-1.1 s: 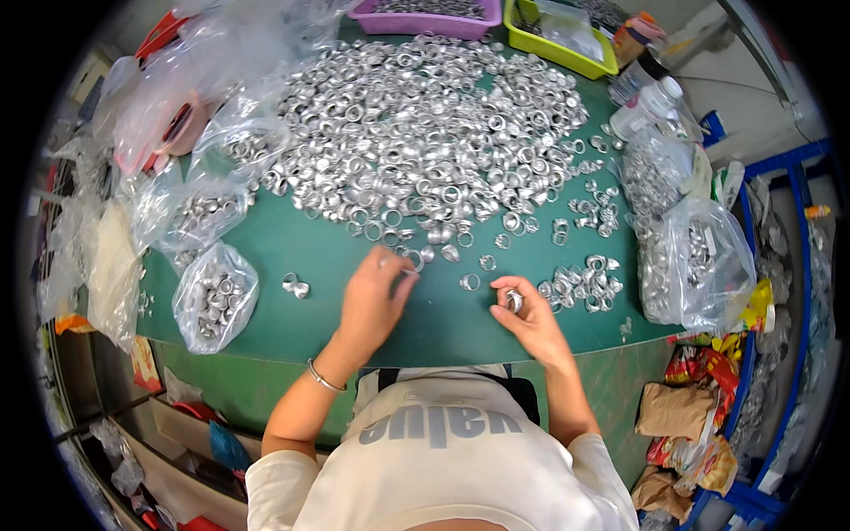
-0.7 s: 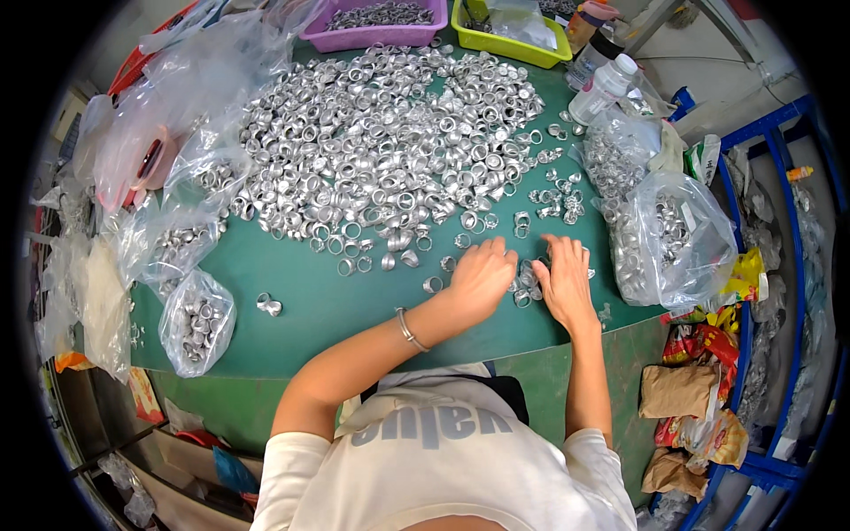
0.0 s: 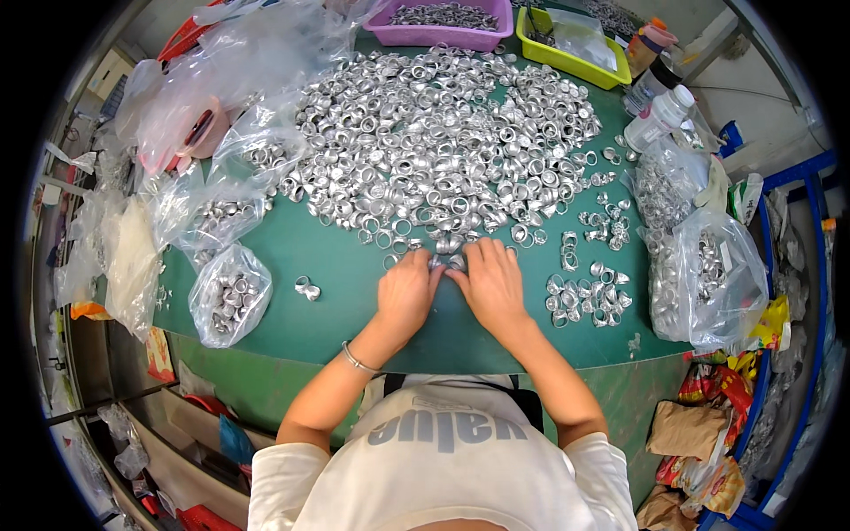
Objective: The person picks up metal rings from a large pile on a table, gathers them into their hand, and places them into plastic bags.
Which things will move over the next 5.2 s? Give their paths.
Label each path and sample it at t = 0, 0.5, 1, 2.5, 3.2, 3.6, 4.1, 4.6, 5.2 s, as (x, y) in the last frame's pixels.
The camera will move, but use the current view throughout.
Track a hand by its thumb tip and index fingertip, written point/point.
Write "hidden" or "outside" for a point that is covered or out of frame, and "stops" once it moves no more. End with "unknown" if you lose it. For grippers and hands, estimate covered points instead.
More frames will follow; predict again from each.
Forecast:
small bunch of silver rings: (437, 263) (420, 266) (410, 270) (424, 283) (439, 284) (553, 281) hidden hidden hidden
silver metal ring: (457, 262) (448, 247) (443, 262) (461, 278) (471, 287) (567, 279) hidden hidden hidden
left hand: (433, 266)/(427, 257) (425, 260)/(430, 258) (415, 267)/(419, 262) (439, 287)/(439, 270) (451, 291)/(452, 282) (539, 284)/(545, 278) (536, 283)/(545, 277) (556, 254)/(571, 229) (543, 257)/(557, 239)
right hand: (465, 266)/(470, 256) (451, 252)/(461, 254) (448, 258)/(454, 258) (458, 273)/(440, 271) (470, 283)/(467, 282) (572, 279)/(568, 273) (579, 264)/(582, 263) (574, 278)/(579, 273) (569, 256)/(570, 255)

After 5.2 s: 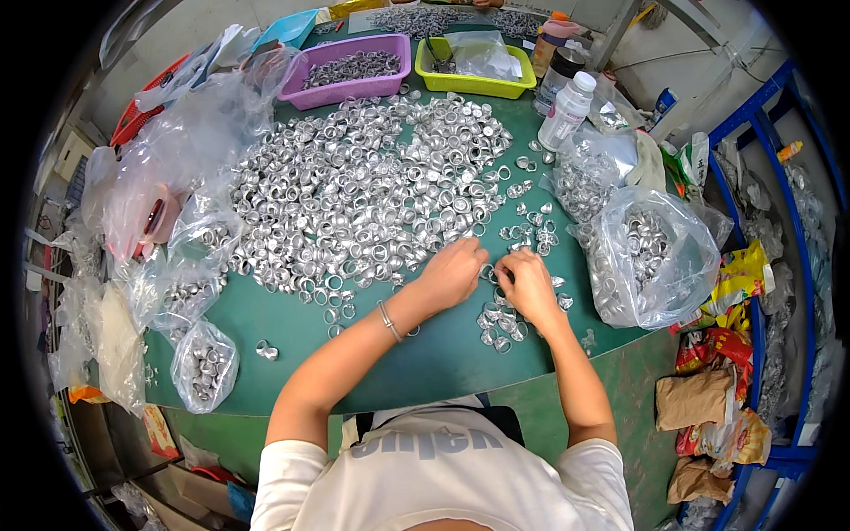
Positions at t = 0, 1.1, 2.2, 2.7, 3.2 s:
silver metal ring: hidden (453, 282) (438, 284) (401, 306) (450, 311)
left hand: (476, 279)/(485, 258) (470, 293)/(473, 276) (435, 301)/(440, 277) (406, 318)/(403, 293) (453, 322)/(454, 308)
right hand: (501, 272)/(502, 271) (542, 238)/(542, 233) (489, 286)/(488, 275) (483, 283)/(490, 268) (473, 312)/(465, 299)

